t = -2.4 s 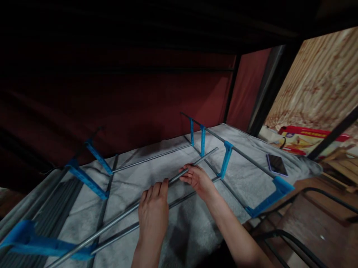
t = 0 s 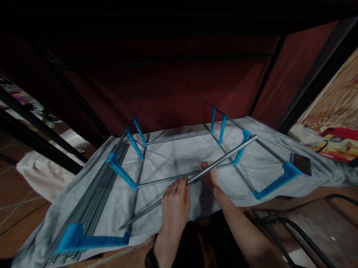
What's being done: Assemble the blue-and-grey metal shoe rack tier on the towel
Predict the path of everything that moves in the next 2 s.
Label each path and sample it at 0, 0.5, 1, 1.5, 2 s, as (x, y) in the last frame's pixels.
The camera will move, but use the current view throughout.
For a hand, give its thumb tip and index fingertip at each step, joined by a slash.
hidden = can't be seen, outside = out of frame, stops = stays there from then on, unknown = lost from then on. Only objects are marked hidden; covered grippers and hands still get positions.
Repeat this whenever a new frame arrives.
grey metal rod: (187, 183) (188, 180) (185, 183) (186, 184) (201, 174)
left hand: (185, 186)/(187, 179) (182, 190)/(184, 185) (179, 194)/(180, 188) (182, 192)/(183, 186) (192, 182)/(196, 174)

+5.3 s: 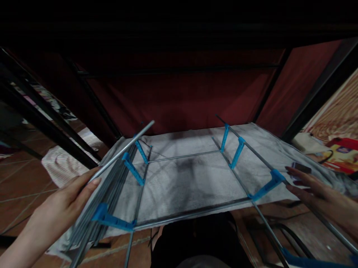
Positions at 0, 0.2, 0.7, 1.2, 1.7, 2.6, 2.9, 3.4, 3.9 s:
grey metal rod: (92, 179) (115, 158) (169, 143) (179, 137) (178, 138) (176, 138) stops
blue-and-grey shoe rack frame: (193, 213) (195, 213) (200, 212) (208, 206) (209, 204) stops
left hand: (95, 182)/(100, 170) (132, 154)/(133, 150) (184, 142)/(189, 140) (194, 136)/(198, 132) stops
right hand: (289, 188)/(283, 169) (274, 160)/(268, 149) (239, 138)/(238, 132) (231, 131)/(228, 127) (229, 131)/(225, 127) stops

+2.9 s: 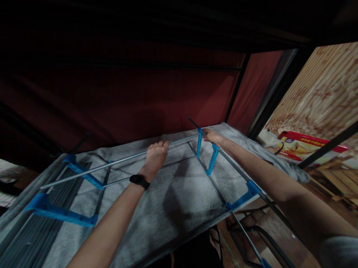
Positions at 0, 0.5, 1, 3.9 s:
grey metal rod: (138, 155) (137, 153) (136, 152) (148, 149)
blue-and-grey shoe rack frame: (187, 235) (187, 235) (186, 236) (169, 220)
left hand: (162, 150)/(168, 143) (162, 148)/(167, 142) (162, 148)/(167, 144) (72, 160)/(76, 160)
right hand: (202, 138)/(198, 132) (201, 139)/(197, 133) (200, 139)/(197, 134) (90, 165)/(86, 165)

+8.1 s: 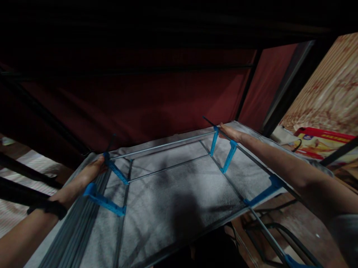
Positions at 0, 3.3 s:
left hand: (105, 157)/(109, 157) (90, 179)/(96, 177)
right hand: (219, 123)/(213, 130) (203, 172)/(201, 161)

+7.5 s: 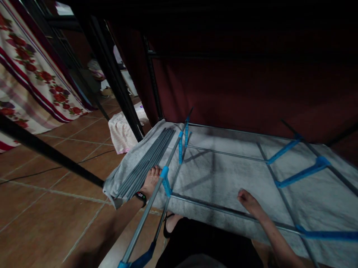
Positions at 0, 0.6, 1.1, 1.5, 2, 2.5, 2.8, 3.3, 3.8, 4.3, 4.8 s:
grey metal rod: hidden hidden (149, 162) (173, 153) (208, 138) (217, 154) (216, 164) (216, 168) (216, 168) (217, 168) (218, 172)

